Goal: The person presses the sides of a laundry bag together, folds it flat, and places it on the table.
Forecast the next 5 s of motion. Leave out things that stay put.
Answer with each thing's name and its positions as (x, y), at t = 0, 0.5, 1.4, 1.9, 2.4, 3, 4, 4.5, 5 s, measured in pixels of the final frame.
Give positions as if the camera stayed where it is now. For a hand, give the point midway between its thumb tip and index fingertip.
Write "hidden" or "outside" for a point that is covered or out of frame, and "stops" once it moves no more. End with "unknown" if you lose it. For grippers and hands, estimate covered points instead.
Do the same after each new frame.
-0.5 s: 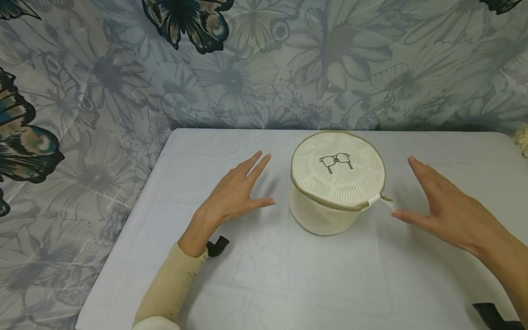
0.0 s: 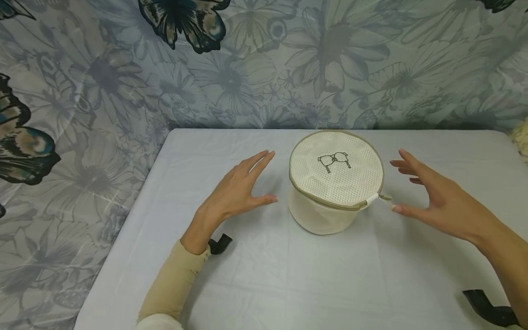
round cream mesh laundry bag: (334, 180) (334, 180) (333, 179) (332, 181) (330, 182) (328, 184) (325, 190) (325, 194) (323, 195)
left hand: (283, 176) (291, 173) (302, 168) (306, 170) (307, 171) (307, 176) (306, 182) (307, 187) (307, 189)
right hand: (404, 182) (396, 176) (380, 175) (375, 181) (372, 184) (368, 187) (363, 194) (361, 199) (359, 201)

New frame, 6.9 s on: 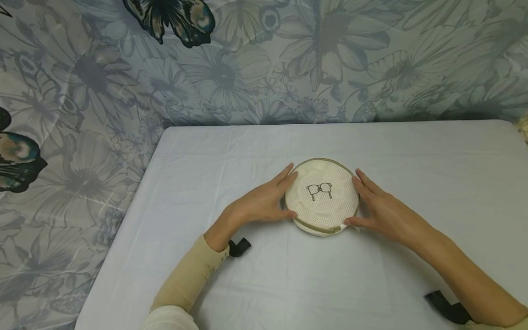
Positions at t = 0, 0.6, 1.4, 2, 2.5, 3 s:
left hand: (305, 193) (318, 199) (322, 201) (321, 202) unknown
right hand: (356, 200) (342, 203) unknown

